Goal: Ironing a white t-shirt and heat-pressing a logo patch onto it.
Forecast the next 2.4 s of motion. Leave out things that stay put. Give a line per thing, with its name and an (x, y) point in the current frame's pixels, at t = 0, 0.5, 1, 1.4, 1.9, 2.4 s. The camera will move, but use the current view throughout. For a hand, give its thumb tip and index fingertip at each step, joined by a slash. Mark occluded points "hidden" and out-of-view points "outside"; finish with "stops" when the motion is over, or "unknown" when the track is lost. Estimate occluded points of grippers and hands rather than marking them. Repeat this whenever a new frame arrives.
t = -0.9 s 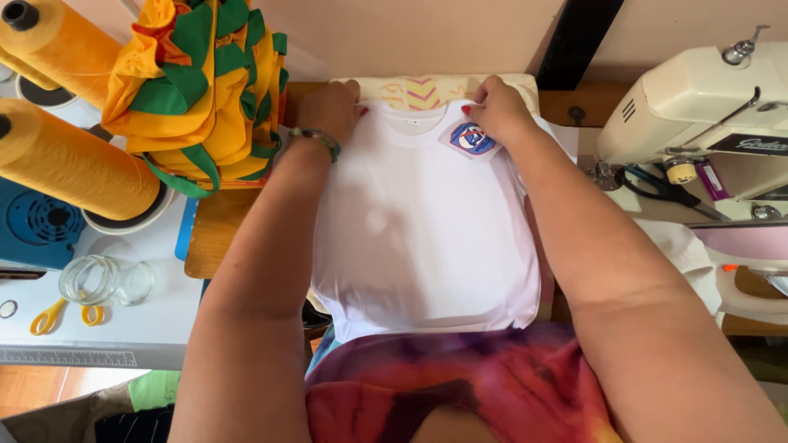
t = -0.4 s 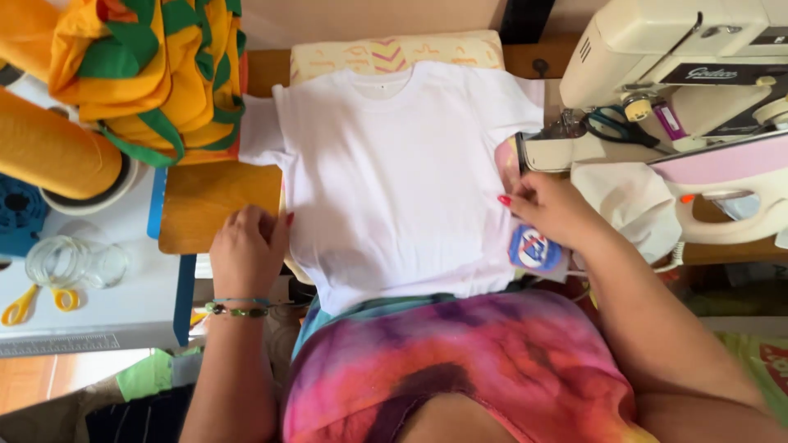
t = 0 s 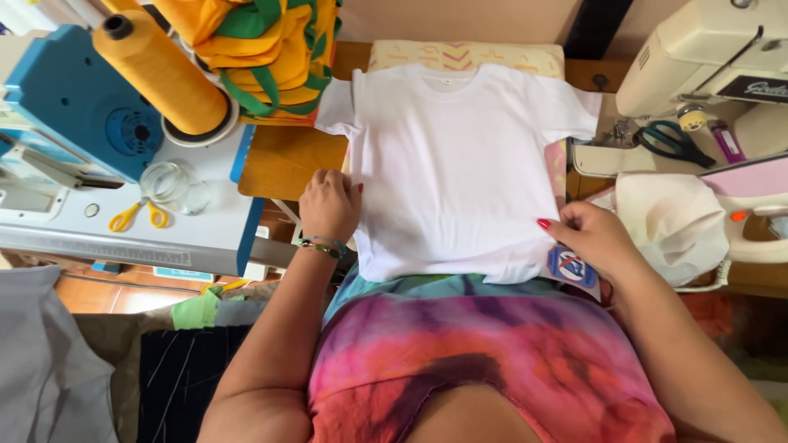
blue logo patch: (573, 267) (573, 290) (578, 231) (568, 194) (566, 183) (537, 108)
left hand: (359, 188)/(342, 190) (353, 202)/(339, 196) (339, 131)/(313, 135) (327, 140)/(313, 129) (391, 121)/(380, 90) (476, 81)/(486, 75)
right hand: (545, 229)/(553, 230) (546, 250)/(564, 238) (553, 194)/(553, 181) (549, 165)/(554, 138) (547, 151)/(553, 127) (541, 83)/(542, 77)

